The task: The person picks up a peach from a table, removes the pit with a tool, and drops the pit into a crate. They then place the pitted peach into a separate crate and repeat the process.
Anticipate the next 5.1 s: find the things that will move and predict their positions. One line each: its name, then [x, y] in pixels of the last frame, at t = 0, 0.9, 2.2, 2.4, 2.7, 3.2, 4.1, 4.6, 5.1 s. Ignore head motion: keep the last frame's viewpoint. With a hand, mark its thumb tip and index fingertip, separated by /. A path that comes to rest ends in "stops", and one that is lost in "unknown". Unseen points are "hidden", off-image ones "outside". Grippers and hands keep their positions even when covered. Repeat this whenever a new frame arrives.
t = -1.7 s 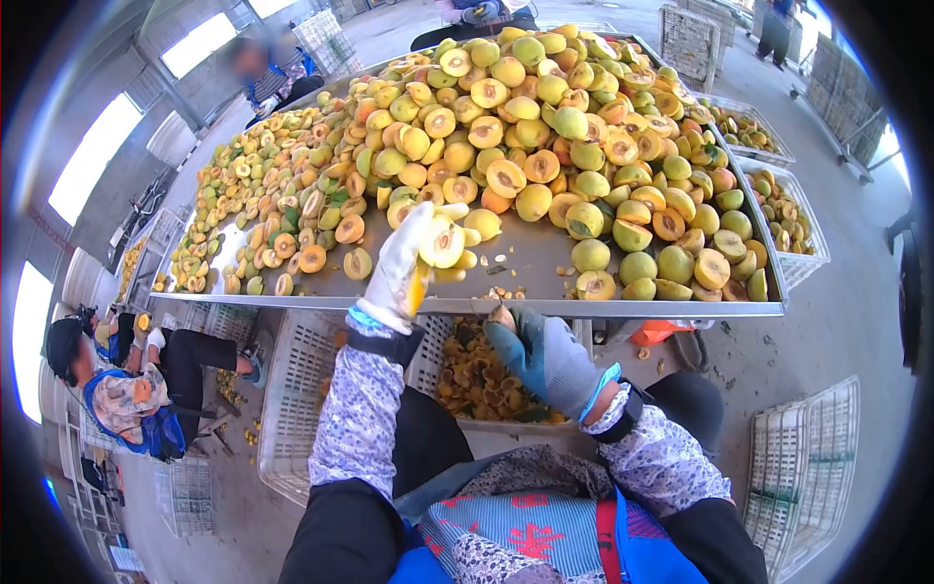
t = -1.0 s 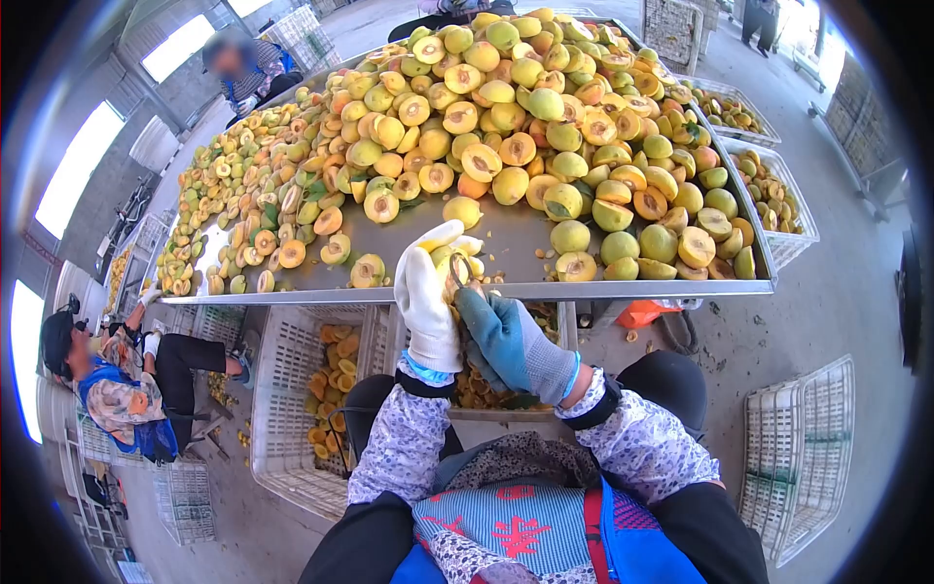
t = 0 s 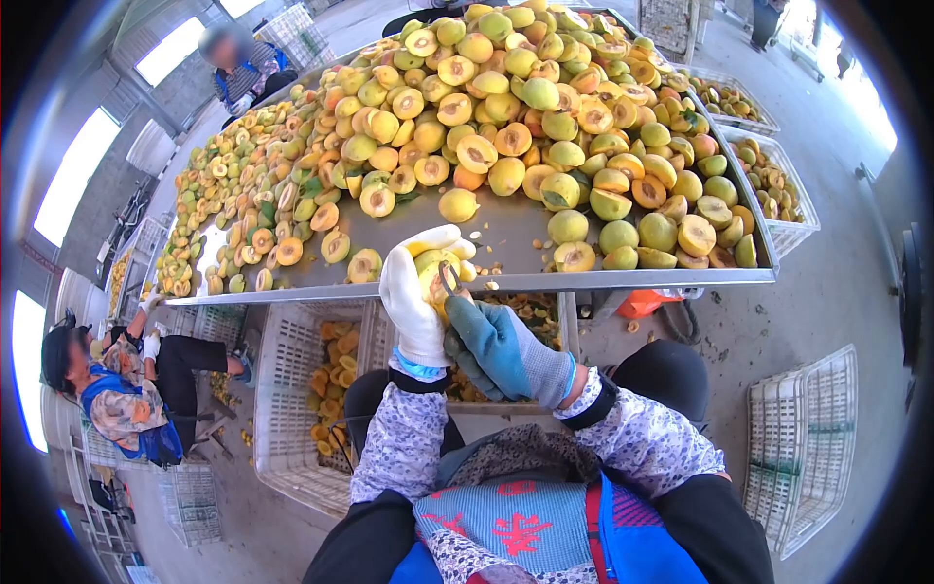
metal pitting tool: [448, 280] [440, 297] [478, 332] [467, 322] [455, 305] [459, 281] [431, 302] [429, 310] [469, 321]
yellow peach half: [436, 274] [438, 282] [297, 324] hidden hidden hidden hidden hidden hidden
yellow-green peach half: [365, 266] [365, 266] [365, 266] [365, 266] [390, 256] [428, 265] [420, 291] [411, 304] [299, 331]
left hand: [390, 247]/[446, 236] [403, 237]/[455, 245] [277, 291]/[294, 289] [327, 265]/[315, 266] [401, 250]/[390, 235] [392, 235]/[436, 222] [389, 245]/[437, 236] [398, 247]/[441, 255] [276, 274]/[271, 281]
right hand: [453, 293]/[452, 348] [447, 307]/[456, 364] [481, 344]/[496, 343] [467, 336]/[481, 333] [455, 321]/[465, 321] [449, 296]/[456, 298] [431, 313]/[444, 362] [442, 327]/[452, 380] [469, 338]/[490, 335]

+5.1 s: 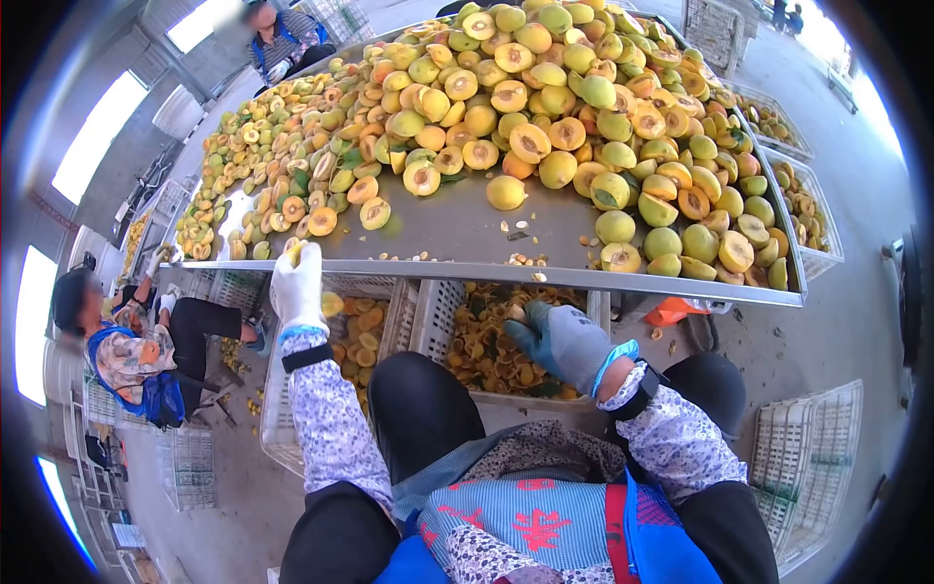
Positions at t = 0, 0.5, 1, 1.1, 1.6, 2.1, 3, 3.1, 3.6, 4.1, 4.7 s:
metal pitting tool: [512, 311] [493, 271] [496, 256] [492, 258] [483, 278] [476, 294] [478, 312] [474, 309] [523, 314] [546, 250] [511, 274]
yellow-green peach half: [375, 213] [424, 216] [482, 255] [481, 256] [472, 272] [471, 282] [482, 304] [475, 287] hidden hidden hidden
yellow peach half: [505, 193] [505, 193] [505, 193] [505, 193] [505, 193] [505, 193] [505, 193] [505, 193] [505, 193] [495, 196] [499, 258]
left hand: [310, 243]/[303, 250] [426, 211]/[423, 193] [444, 220]/[465, 208] [451, 223]/[468, 205] [415, 227]/[457, 208] [425, 218]/[476, 217] [464, 231]/[516, 232] [442, 221]/[481, 207] [478, 198]/[456, 179] [493, 162]/[504, 168] [454, 225]/[511, 218]
right hand: [511, 328]/[530, 327] [487, 295]/[490, 296] [493, 276]/[496, 280] [488, 276]/[489, 281] [480, 292]/[479, 339] [481, 301]/[491, 357] [497, 316]/[502, 379] [488, 326]/[492, 381] [521, 327]/[535, 329] [544, 278]/[546, 281] [505, 292]/[510, 296]

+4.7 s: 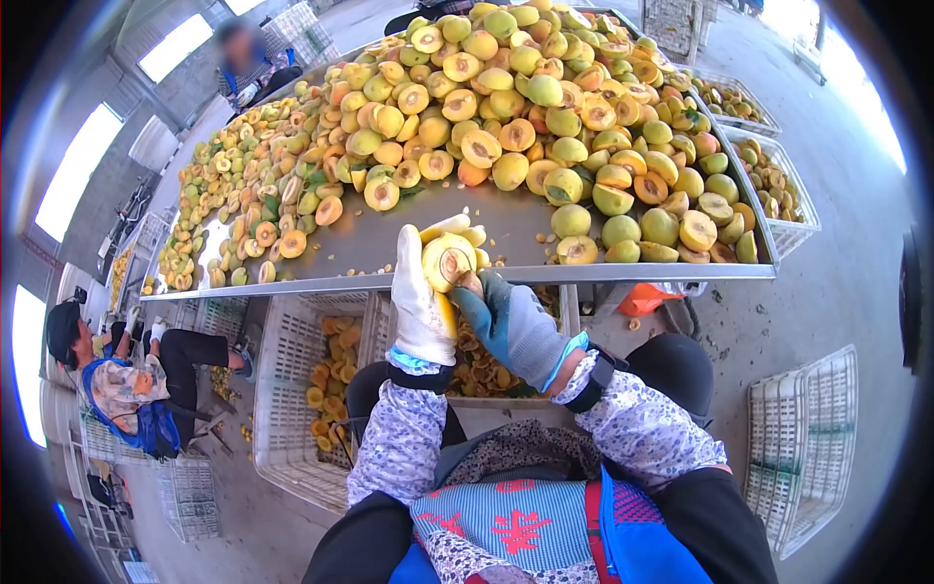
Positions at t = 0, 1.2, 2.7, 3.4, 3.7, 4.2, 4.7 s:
metal pitting tool: [464, 276] [445, 312] [468, 255] [456, 258] [454, 259] [450, 269] [454, 273]
yellow peach half: [448, 261] [449, 288] hidden hidden hidden hidden hidden
yellow peach half: [381, 194] [381, 194] [444, 239] [432, 246] [434, 249] [437, 259] [440, 261]
left hand: [402, 234]/[458, 222] [432, 225]/[483, 248] [429, 191]/[442, 199] [384, 220]/[435, 203] [385, 227]/[434, 211] [391, 224]/[435, 223] [400, 224]/[440, 226]
right hand: [457, 294]/[466, 298] [451, 316]/[474, 365] [461, 274]/[458, 273] [448, 277]/[459, 280] [445, 276]/[448, 287] [446, 283]/[437, 312] [446, 289]/[440, 310]

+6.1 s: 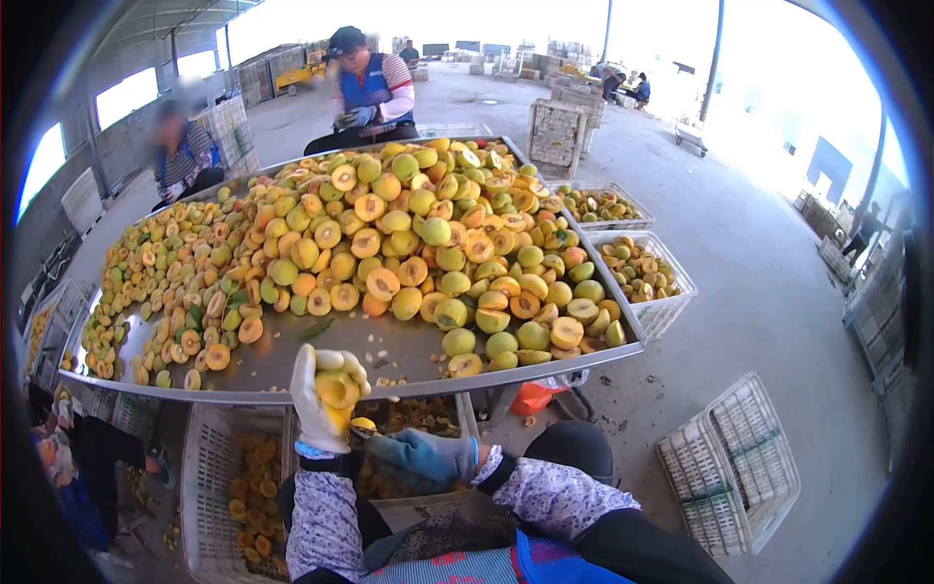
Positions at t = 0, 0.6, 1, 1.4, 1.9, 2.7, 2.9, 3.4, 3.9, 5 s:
metal pitting tool: [365, 432] [394, 432] [403, 394] [413, 357] [375, 359] [365, 386] [366, 395] [361, 397] [353, 407] [394, 423]
yellow peach half: hidden hidden hidden [378, 368] [346, 358] [355, 372] [359, 378] [362, 383] [351, 390] hidden
orange peach half: [375, 304] [375, 304] [377, 313] [355, 342] stops
left hand: [302, 347]/[336, 359] [368, 288]/[361, 256] [383, 325]/[371, 307] [391, 376]/[392, 344] [304, 333]/[355, 327] [324, 348]/[358, 342] [335, 347]/[367, 345] [351, 342]/[383, 356] [321, 350]/[357, 357] [424, 319]/[415, 289]
right hand: [371, 444]/[382, 474] [394, 441]/[408, 438] [392, 434]/[405, 429] [400, 356]/[400, 376] [373, 372]/[381, 377] [360, 396]/[359, 413] [361, 401]/[361, 417] [366, 405]/[366, 434] [359, 414]/[375, 459] [396, 435]/[412, 433]

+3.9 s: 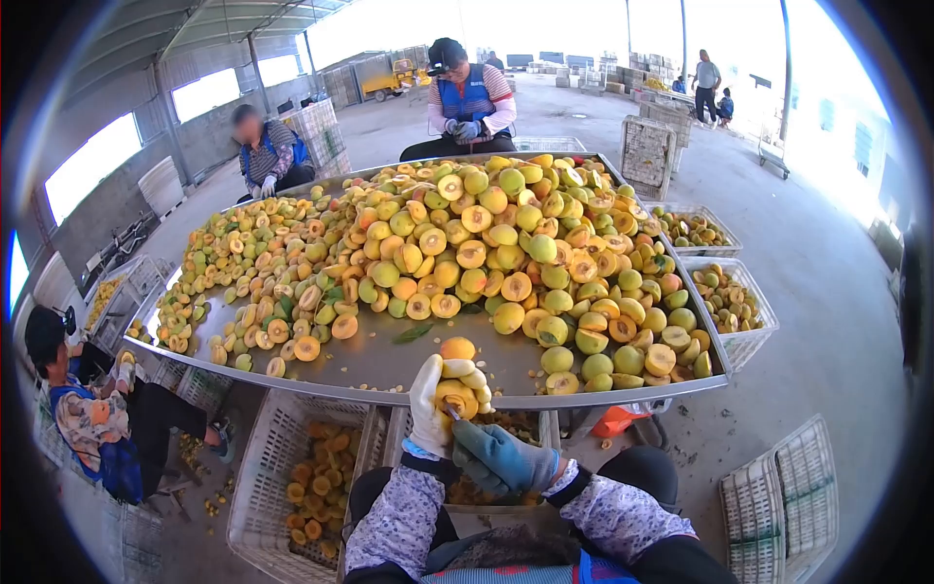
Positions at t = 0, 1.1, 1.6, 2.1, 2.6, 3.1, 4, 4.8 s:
metal pitting tool: [454, 415] [486, 432] [485, 405] [470, 373] [460, 393] [456, 401] [472, 458] [491, 396]
large yellow peach half: [508, 317] [513, 312] [460, 326] [457, 365] [455, 380] [458, 387] [337, 416] hidden
left hand: [430, 357]/[466, 367] [526, 335]/[519, 303] [457, 307]/[466, 298] [425, 342]/[452, 329] [431, 345]/[458, 350] [437, 348]/[468, 364] [310, 385]/[328, 378] [463, 349]/[455, 342]
right hand: [459, 422]/[466, 467] [487, 445]/[501, 445] [484, 418]/[488, 414] [467, 388]/[468, 392] [456, 406]/[454, 420] [457, 412]/[454, 446] [482, 470]/[491, 465] [488, 410]/[495, 411]

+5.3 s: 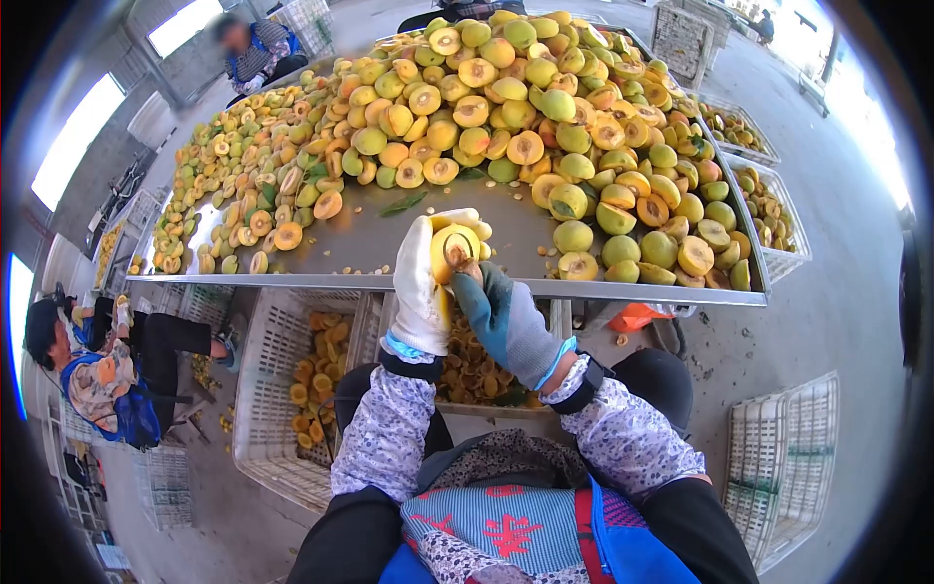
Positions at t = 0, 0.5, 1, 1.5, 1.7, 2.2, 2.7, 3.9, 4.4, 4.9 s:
metal pitting tool: [463, 260] [454, 280] [452, 306] [443, 311] [443, 329] [490, 302] hidden [462, 260] [445, 276] [437, 290]
orange peach half: [455, 251] [445, 262] [469, 287] [453, 286] [403, 276] hidden hidden hidden hidden hidden
yellow peach half: hidden hidden hidden hidden hidden hidden hidden [441, 239] [430, 257] [436, 272]
left hand: [414, 218]/[465, 212] [399, 229]/[447, 225] [464, 233]/[490, 264] [419, 226]/[469, 246] [359, 224]/[403, 213] [425, 198]/[427, 186] [591, 185]/[591, 168] [404, 213]/[447, 202] [396, 215]/[430, 221] [414, 216]/[446, 239]
right hand: [459, 280]/[458, 282] [451, 292]/[440, 308] [455, 325]/[460, 359] [452, 323]/[461, 374] [444, 342]/[453, 366] [490, 314]/[495, 312] [498, 350]/[509, 343] [455, 281]/[460, 282] [439, 287]/[436, 291] [440, 298]/[445, 351]

